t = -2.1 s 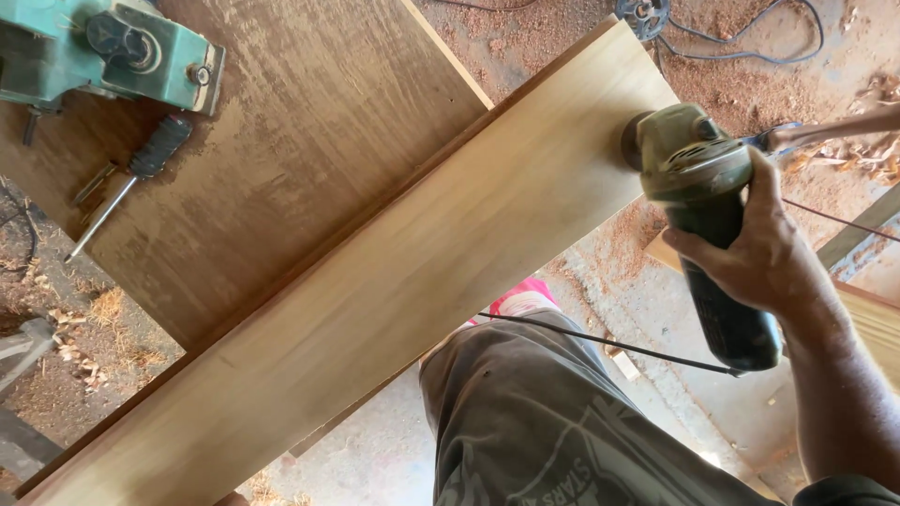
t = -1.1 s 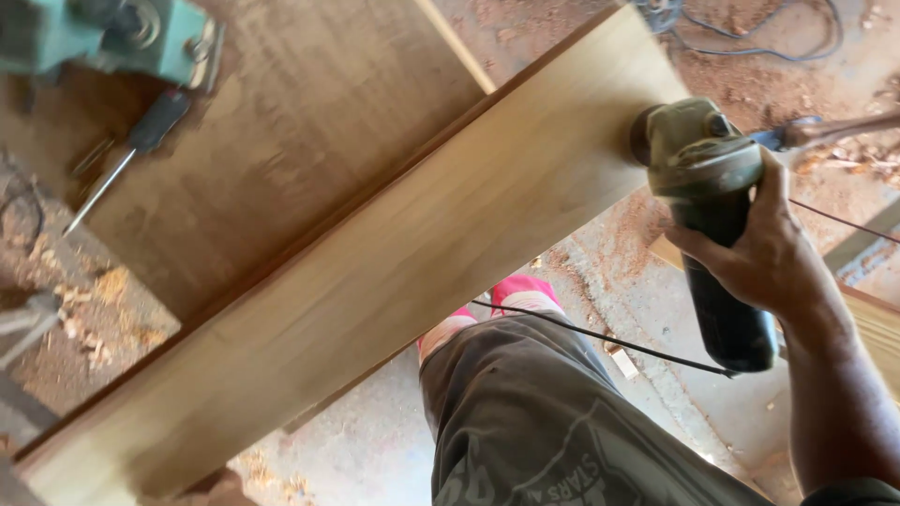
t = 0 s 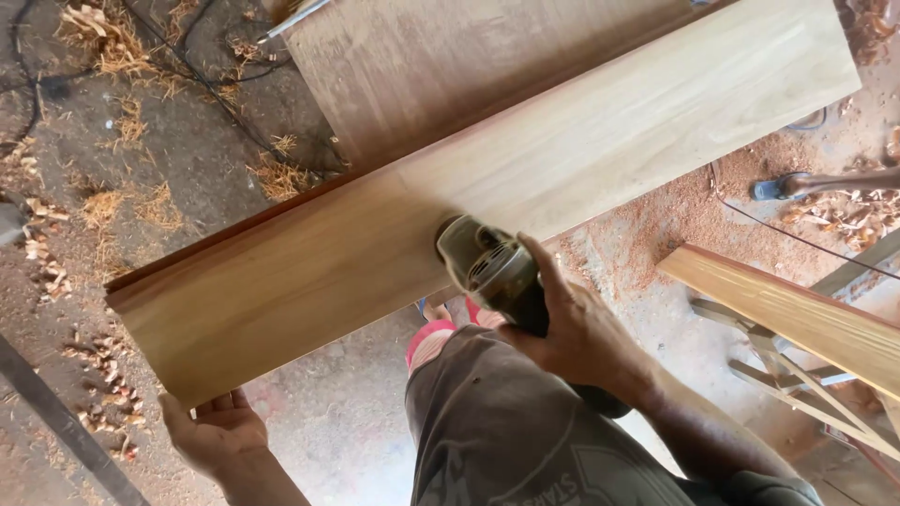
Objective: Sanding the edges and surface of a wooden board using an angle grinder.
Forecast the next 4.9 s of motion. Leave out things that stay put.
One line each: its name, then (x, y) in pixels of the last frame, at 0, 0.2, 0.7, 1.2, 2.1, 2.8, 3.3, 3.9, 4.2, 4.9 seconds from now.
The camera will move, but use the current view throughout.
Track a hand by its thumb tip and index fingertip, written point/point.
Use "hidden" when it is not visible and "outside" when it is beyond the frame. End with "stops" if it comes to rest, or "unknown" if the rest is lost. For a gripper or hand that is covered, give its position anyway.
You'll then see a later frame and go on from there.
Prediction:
green angle grinder: (517, 298) (546, 275) (636, 240) (712, 206) (451, 305) (260, 348) (409, 275) (583, 231) (615, 221) (665, 239)
long pale wooden board: (485, 204) (486, 210) (484, 222) (546, 211) (549, 219) (530, 219) (571, 183) (554, 225) (538, 229) (586, 193)
left hand: (155, 405)/(173, 376) (152, 403)/(171, 380) (141, 427)/(161, 399) (186, 416)/(198, 403) (232, 362)/(270, 348) (219, 361)/(281, 340) (196, 379)/(247, 355) (166, 390)/(205, 376) (153, 394)/(195, 379) (228, 348)/(265, 340)
right hand: (502, 332)/(523, 229) (528, 305)/(560, 207) (606, 264)/(646, 173) (677, 219)/(734, 145) (430, 329)/(456, 230) (278, 395)/(267, 291) (403, 313)/(418, 210) (562, 252)/(603, 152) (589, 238)/(637, 141) (636, 259)/(696, 175)

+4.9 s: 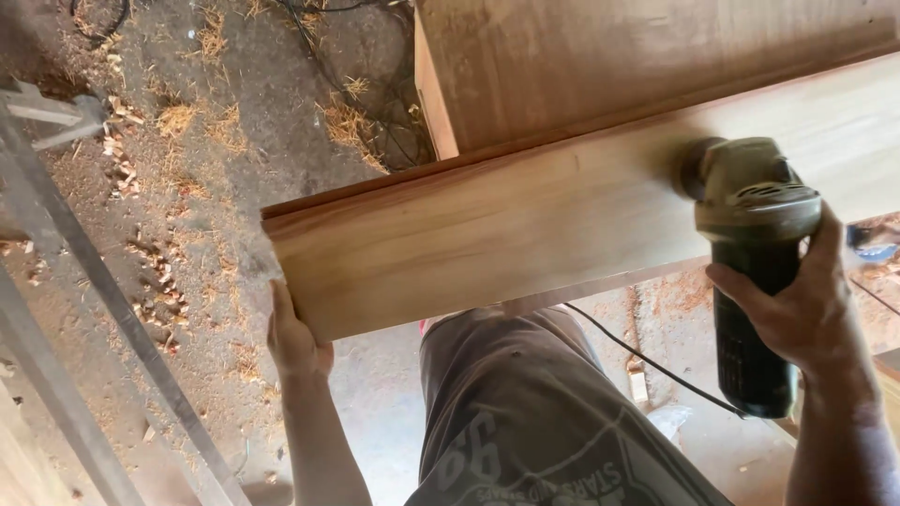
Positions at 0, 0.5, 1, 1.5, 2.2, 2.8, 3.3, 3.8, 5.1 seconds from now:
green angle grinder: (755, 260) (616, 292) (439, 318) (430, 332) (689, 297) (739, 272) (588, 308) (401, 302) (690, 299)
long pale wooden board: (661, 194) (652, 183) (631, 185) (671, 161) (655, 162) (648, 176) (635, 190) (656, 185) (691, 194)
left hand: (273, 290)/(305, 287) (290, 290)/(364, 266) (307, 270)/(383, 254) (274, 278)/(355, 252) (208, 305)/(286, 274) (235, 309)/(306, 279) (288, 300)/(365, 272) (292, 292)/(373, 270) (251, 326)/(322, 290)
right hand: (719, 275)/(807, 199) (583, 312)/(644, 220) (432, 359)/(459, 248) (443, 387)/(458, 280) (655, 314)/(726, 230) (701, 278)/(779, 223) (560, 327)/(615, 231) (405, 356)/(427, 246) (656, 314)/(735, 225)

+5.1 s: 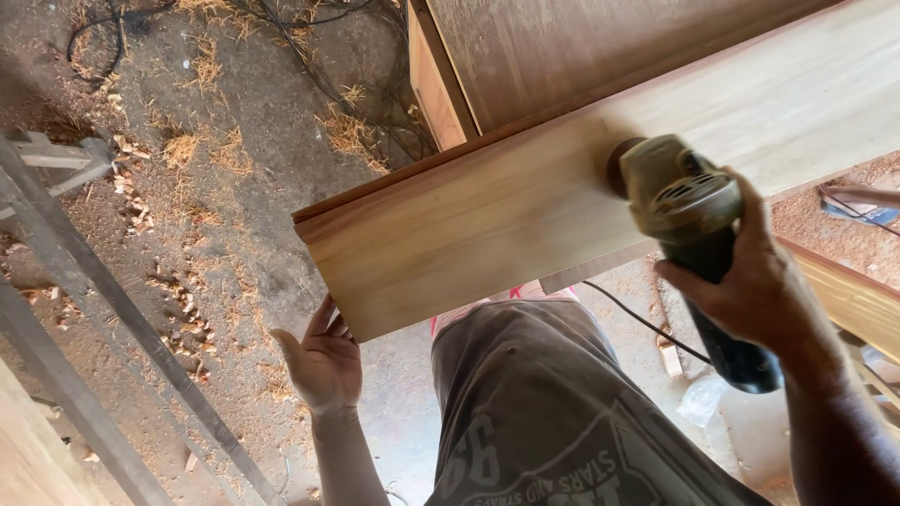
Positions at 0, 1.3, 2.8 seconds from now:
green angle grinder: (699, 253) (687, 194) (773, 137)
long pale wooden board: (689, 148) (654, 135) (591, 125)
left hand: (269, 335)/(334, 293) (295, 314)/(306, 314) (775, 226)/(759, 148)
right hand: (667, 272)/(736, 171) (654, 215)/(726, 110) (779, 51)/(728, 52)

